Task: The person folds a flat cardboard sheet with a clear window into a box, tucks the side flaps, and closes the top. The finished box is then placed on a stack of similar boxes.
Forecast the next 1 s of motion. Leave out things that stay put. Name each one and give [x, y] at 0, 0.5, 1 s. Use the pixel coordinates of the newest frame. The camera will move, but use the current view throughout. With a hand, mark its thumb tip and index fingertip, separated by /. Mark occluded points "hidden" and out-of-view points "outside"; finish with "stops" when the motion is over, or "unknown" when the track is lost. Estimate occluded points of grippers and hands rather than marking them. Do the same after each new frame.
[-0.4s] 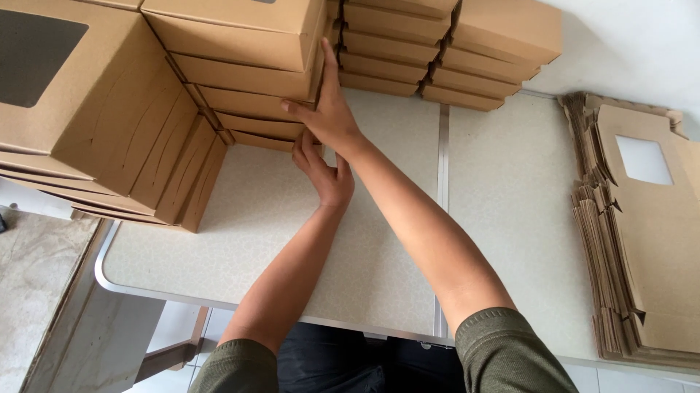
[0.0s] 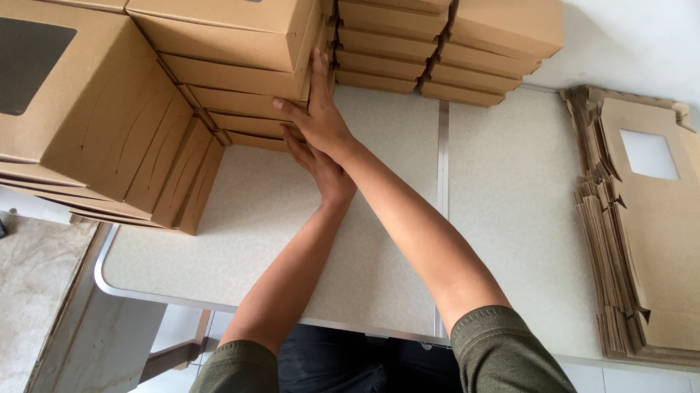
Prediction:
right hand: [276, 100]/[318, 50] [286, 93]/[319, 55] [357, 133]/[385, 92]

